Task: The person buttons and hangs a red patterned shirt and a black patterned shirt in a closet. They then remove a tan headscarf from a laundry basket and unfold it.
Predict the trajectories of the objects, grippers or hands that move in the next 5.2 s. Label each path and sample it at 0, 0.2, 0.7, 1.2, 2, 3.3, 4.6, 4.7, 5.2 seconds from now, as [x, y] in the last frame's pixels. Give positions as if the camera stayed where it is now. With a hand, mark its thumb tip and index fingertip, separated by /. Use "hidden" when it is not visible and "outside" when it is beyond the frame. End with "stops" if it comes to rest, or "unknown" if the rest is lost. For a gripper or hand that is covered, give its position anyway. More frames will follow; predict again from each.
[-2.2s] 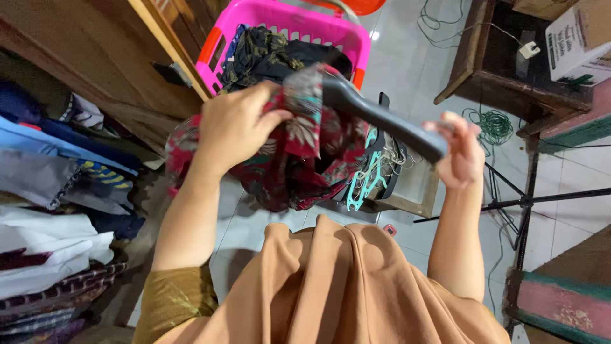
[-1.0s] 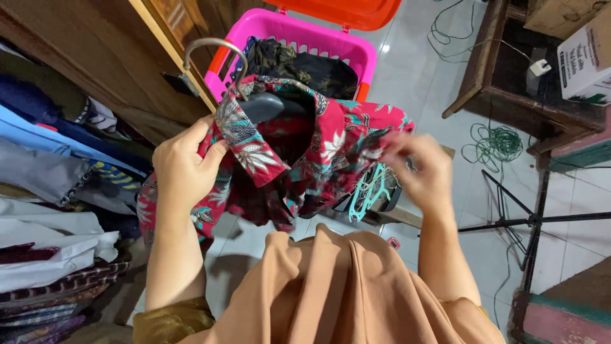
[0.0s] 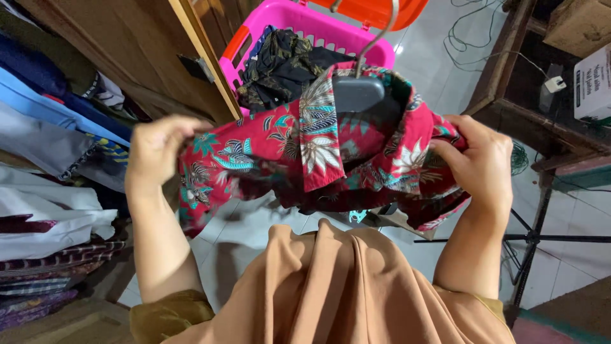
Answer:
red floral patterned shirt: [315, 162] [316, 160] [314, 152] [329, 145] [330, 138] [327, 146] [327, 146] [328, 150] [328, 156]
black plastic hanger with metal hook: [356, 93] [363, 80] [335, 76] [333, 78] [333, 85] stops
left hand: [193, 128]/[199, 126] [222, 166]/[205, 108] [285, 128]/[290, 118] [329, 152]/[327, 142] [334, 153]/[329, 152] [333, 152]/[333, 153] [332, 155]/[329, 145] [329, 144]/[330, 132] [330, 128]/[330, 123]
right hand: [432, 142]/[443, 120] [431, 138]/[442, 117] [377, 107]/[381, 98] [375, 102]/[389, 77] [342, 157]/[348, 158] [339, 155]/[337, 154] [341, 156]/[341, 151] [356, 137]/[354, 136] [350, 133]/[344, 126]

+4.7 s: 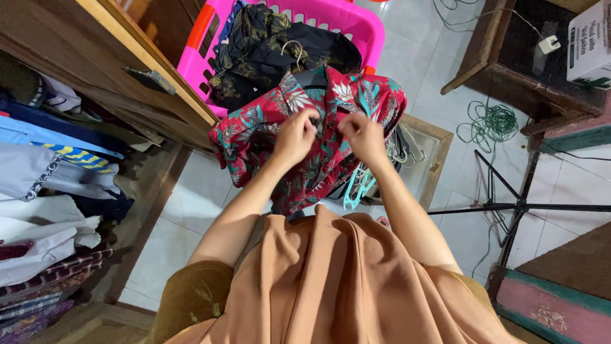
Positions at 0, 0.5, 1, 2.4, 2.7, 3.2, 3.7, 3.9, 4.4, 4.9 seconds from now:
red floral patterned shirt: [315, 139] [315, 145] [315, 143] [317, 146] [315, 146] [314, 146] [314, 146] [313, 143] [310, 143] [289, 160]
black plastic hanger with metal hook: [307, 77] [307, 77] [307, 77] [307, 77] [307, 77] [307, 77] [307, 77] [307, 77] [307, 93] [246, 184]
left hand: [316, 131]/[315, 118] [316, 113]/[315, 107] [322, 110]/[315, 112] [320, 123]/[316, 121] [321, 123]/[317, 120] [323, 133]/[321, 122] [322, 132]/[318, 123] [321, 125]/[309, 105] [272, 124]/[257, 105] [232, 155]/[207, 131]
right hand: [344, 124]/[341, 122] [338, 119]/[331, 113] [332, 122]/[329, 114] [326, 123]/[324, 118] [326, 123]/[326, 119] [327, 122]/[326, 123] [325, 129]/[329, 114] [345, 110]/[351, 99] [360, 111]/[373, 95] [370, 128]/[384, 107]

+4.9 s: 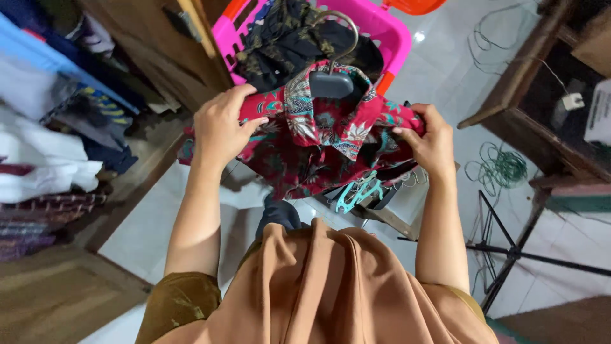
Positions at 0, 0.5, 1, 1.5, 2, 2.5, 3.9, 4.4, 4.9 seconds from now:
red floral patterned shirt: [315, 139] [186, 187] [65, 203] [9, 247] outside outside outside outside outside
black plastic hanger with metal hook: [330, 84] [195, 99] [100, 84] [2, 69] outside [16, 112] outside outside hidden
left hand: [266, 120]/[250, 90] [79, 167]/[20, 158] [154, 167]/[139, 162] [116, 223]/[106, 222] outside outside outside outside [101, 122]/[66, 105]
right hand: [395, 129]/[412, 111] [327, 126]/[344, 109] [197, 120]/[196, 105] [168, 99]/[171, 74] [127, 124]/[122, 98] [153, 134]/[157, 117] outside outside [152, 148]/[141, 128]

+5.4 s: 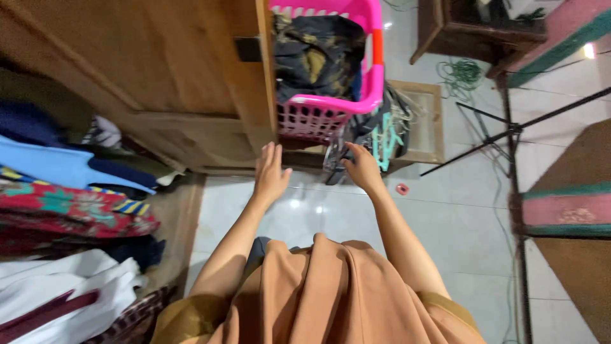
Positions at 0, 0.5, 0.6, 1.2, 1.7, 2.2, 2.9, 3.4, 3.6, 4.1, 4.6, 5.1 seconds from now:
black and gold patterned shirt: [317, 57] [317, 57] [317, 57] [320, 87] [357, 42] [400, 30] [450, 1] [412, 63] [393, 81] [345, 107] [370, 98] [327, 110]
left hand: [290, 170]/[278, 145] [332, 124]/[321, 97] [325, 121]/[314, 96] [320, 120]/[306, 102] [305, 93]/[294, 77] outside outside outside [223, 47]/[222, 20] [205, 54]/[200, 59] [174, 64]/[159, 39] [294, 99]/[276, 74]
right hand: [343, 161]/[346, 142] [374, 135]/[382, 113] [366, 130]/[372, 108] [337, 95]/[339, 83] [435, 33]/[430, 22] [368, 67]/[366, 40] outside [510, 89]/[534, 36] [505, 75]/[518, 74] [426, 145]/[415, 107] [546, 50]/[512, 44] [360, 88]/[364, 66]

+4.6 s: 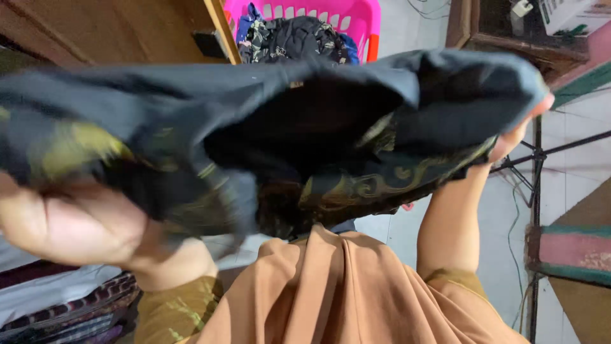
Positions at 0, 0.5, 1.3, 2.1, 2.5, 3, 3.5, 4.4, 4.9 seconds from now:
black and gold patterned shirt: [286, 143] [301, 128] [297, 104] [308, 100] [297, 124] [295, 129] [278, 131] [292, 135] [283, 173]
black plastic hanger with metal hook: [382, 114] [382, 114] [404, 110] [444, 85] [471, 35] [394, 47] [242, 66] [271, 43] [243, 123]
left hand: [80, 84]/[73, 55] [279, 104]/[263, 77] [265, 114]/[253, 107] [266, 100]/[256, 87] [264, 80]/[257, 79] [240, 104]/[239, 102] [278, 87]/[283, 57] [270, 94]/[247, 78] [229, 145]/[203, 124]
right hand: [528, 93]/[493, 81] [347, 101]/[356, 77] [361, 151]/[361, 156] [394, 147]/[394, 147] [460, 129]/[463, 114] [437, 127]/[449, 108] [346, 128]/[352, 104] [337, 134]/[329, 121] [380, 117]/[379, 111]

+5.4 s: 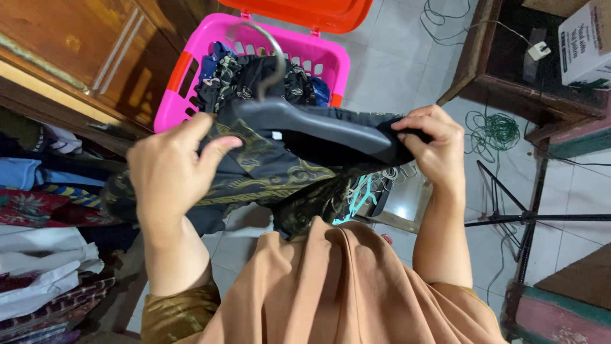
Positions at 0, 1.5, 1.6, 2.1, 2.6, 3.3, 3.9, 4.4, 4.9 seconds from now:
black and gold patterned shirt: [277, 172] [307, 158] [311, 151] [313, 146] [315, 138] [321, 136] stops
black plastic hanger with metal hook: [267, 113] [300, 89] [319, 74] [297, 74] [309, 83] stops
left hand: [241, 141]/[208, 128] [216, 142]/[195, 114] [230, 126]/[210, 100] [284, 119]/[283, 109] [291, 132]/[294, 122] [328, 145]/[324, 142] [337, 145]/[330, 145] [330, 141]/[329, 142] [327, 143]/[327, 140]
right hand: [404, 136]/[398, 123] [403, 136]/[418, 115] [405, 123]/[416, 102] [351, 94]/[357, 88] [302, 143]/[319, 144] [341, 136]/[343, 129] [339, 137]/[341, 131] [344, 140]/[340, 140] [336, 145]/[337, 138]

